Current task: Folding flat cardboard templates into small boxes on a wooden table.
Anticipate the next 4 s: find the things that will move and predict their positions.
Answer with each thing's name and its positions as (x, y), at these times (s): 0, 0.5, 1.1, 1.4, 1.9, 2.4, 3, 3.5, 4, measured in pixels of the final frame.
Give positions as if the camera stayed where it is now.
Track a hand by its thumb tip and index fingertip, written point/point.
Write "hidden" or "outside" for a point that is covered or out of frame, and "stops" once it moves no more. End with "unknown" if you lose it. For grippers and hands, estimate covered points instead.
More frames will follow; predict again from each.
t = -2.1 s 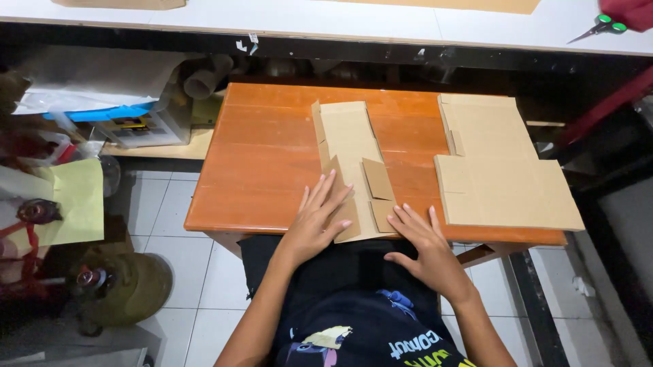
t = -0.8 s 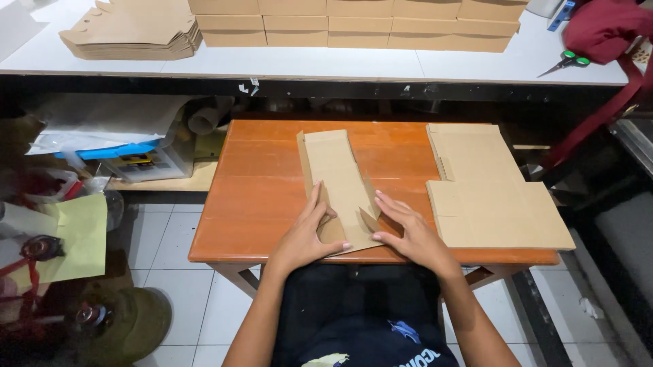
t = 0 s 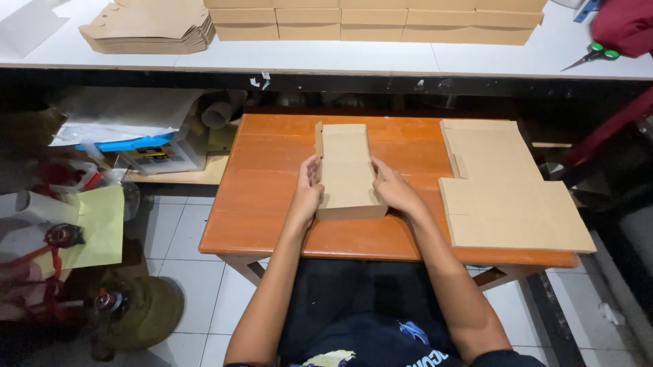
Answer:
brown cardboard box template: (347, 173) (367, 188) (384, 167) (377, 154) (382, 150) (379, 155) (380, 154) (381, 159) (380, 163)
left hand: (321, 191)/(317, 155) (342, 207)/(329, 168) (368, 176)/(344, 137) (355, 163)/(339, 122) (368, 147)/(352, 115) (353, 129)/(343, 98) (354, 135)/(347, 108) (355, 136)/(352, 109) (358, 136)/(360, 119)
right hand: (372, 181)/(368, 156) (405, 202)/(406, 162) (405, 184)/(424, 133) (395, 163)/(425, 126) (405, 170)/(405, 131) (410, 150)/(423, 118) (413, 146)/(419, 119) (416, 148)/(420, 135) (414, 148)/(422, 139)

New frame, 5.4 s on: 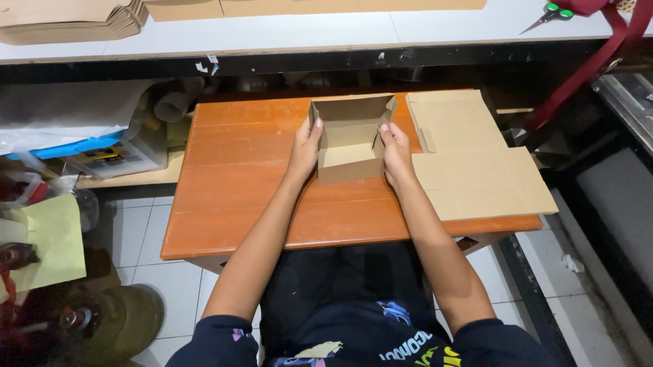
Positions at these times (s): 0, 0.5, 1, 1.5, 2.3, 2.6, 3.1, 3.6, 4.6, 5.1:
brown cardboard box template: (351, 140) (355, 145) (356, 147) (343, 137) (341, 135) (339, 137) (336, 132) stops
left hand: (320, 119)/(322, 104) (326, 144)/(328, 116) (335, 181)/(329, 119) (325, 164)/(319, 117) (326, 162)/(316, 111) (316, 171)/(316, 125) (307, 155)/(296, 107) (294, 134)/(298, 110) (302, 141)/(296, 126) (303, 141)/(298, 126)
right hand: (383, 123)/(383, 119) (389, 131)/(384, 123) (389, 132)/(382, 123) (386, 154)/(383, 116) (368, 153)/(365, 126) (370, 152)/(367, 127) (368, 151)/(364, 125) (373, 147)/(363, 124) (369, 140)/(376, 128) (371, 146)/(367, 123)

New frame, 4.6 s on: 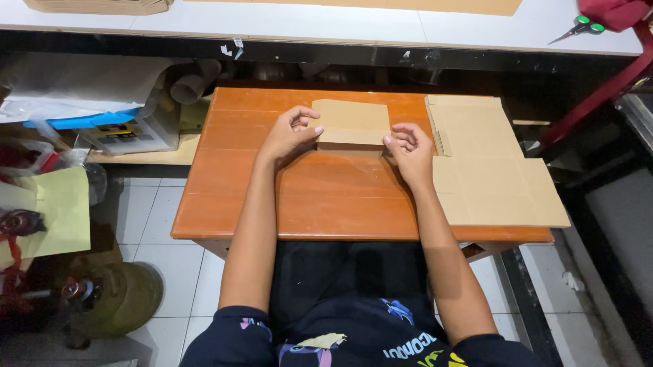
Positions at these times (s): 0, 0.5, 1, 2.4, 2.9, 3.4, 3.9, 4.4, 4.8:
left hand: (319, 132)/(314, 117) (320, 133)/(316, 117) (320, 136)/(316, 120) (323, 137)/(320, 121) (321, 138)/(319, 122) (322, 139)/(321, 120) (320, 139)/(321, 121) (321, 135)/(322, 115) (330, 129)/(324, 106)
right hand: (386, 138)/(395, 126) (389, 144)/(387, 120) (405, 144)/(396, 127) (398, 134)/(407, 123) (406, 132)/(409, 121) (399, 136)/(405, 115) (398, 143)/(408, 116) (393, 138)/(404, 113) (397, 145)/(400, 119)

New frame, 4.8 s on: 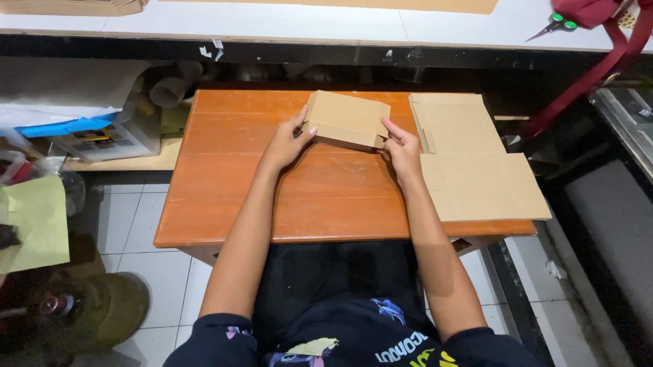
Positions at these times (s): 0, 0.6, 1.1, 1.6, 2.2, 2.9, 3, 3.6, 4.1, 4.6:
brown cardboard box template: (346, 120) (345, 117) (345, 115) (345, 115) (348, 118) (366, 95) (369, 75) hidden hidden hidden
left hand: (315, 130)/(309, 107) (315, 131)/(314, 103) (313, 130)/(317, 104) (315, 128)/(317, 113) (316, 130)/(318, 128) (309, 100)/(311, 102) (295, 97)/(298, 99) (265, 109)/(269, 108) (258, 107)/(263, 106) (257, 104)/(262, 104)
right hand: (383, 144)/(385, 118) (372, 139)/(380, 117) (375, 138)/(377, 117) (373, 133)/(375, 114) (381, 132)/(381, 114) (406, 110)/(411, 88) (417, 89)/(423, 62) outside outside outside

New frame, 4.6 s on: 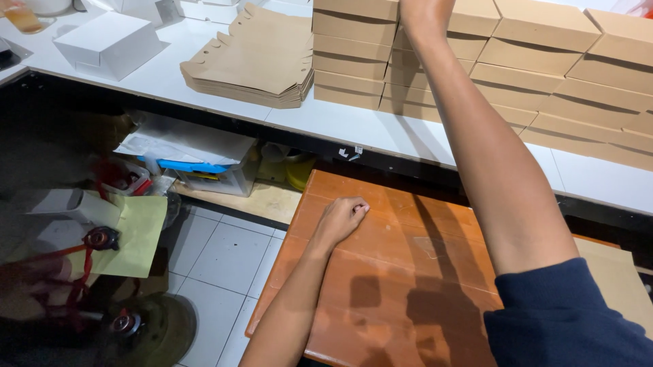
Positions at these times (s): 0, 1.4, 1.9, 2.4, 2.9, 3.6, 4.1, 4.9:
brown cardboard box template: (614, 280) (614, 280) (614, 280) (614, 280) (614, 280) outside outside outside
left hand: (365, 210)/(370, 210) (406, 224)/(409, 224) (424, 284)/(424, 256) (446, 314)/(443, 283) (434, 310)/(430, 280) (421, 327)/(418, 300) outside outside
right hand: (487, 112)/(495, 121) outside outside outside outside outside outside outside

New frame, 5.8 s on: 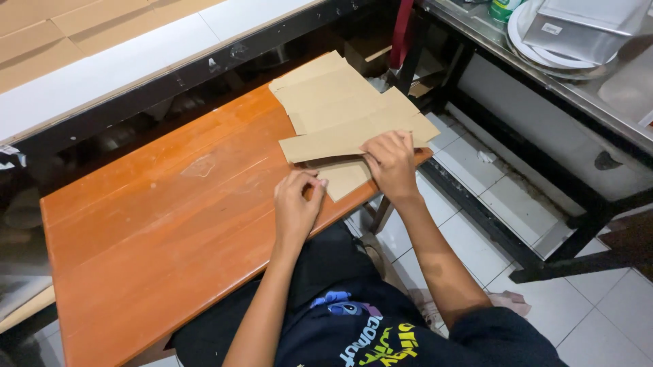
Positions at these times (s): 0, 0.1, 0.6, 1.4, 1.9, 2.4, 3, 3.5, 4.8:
brown cardboard box template: (348, 114) (346, 121) (342, 123) (234, 202) (223, 209) (220, 203) stops
left hand: (325, 184)/(321, 188) (313, 187)/(304, 193) (309, 189)/(309, 191) (196, 265)/(170, 245) (266, 265)/(239, 242) (265, 266)/(243, 238) (266, 256)/(244, 232) (240, 274)/(220, 250) (244, 265)/(242, 246)
right hand: (363, 150)/(362, 151) (367, 164)/(359, 163) (394, 167)/(380, 161) (303, 205)/(292, 186) (270, 268)/(255, 242) (266, 276)/(248, 244) (269, 263)/(264, 231) (281, 255)/(274, 231) (277, 234)/(275, 225)

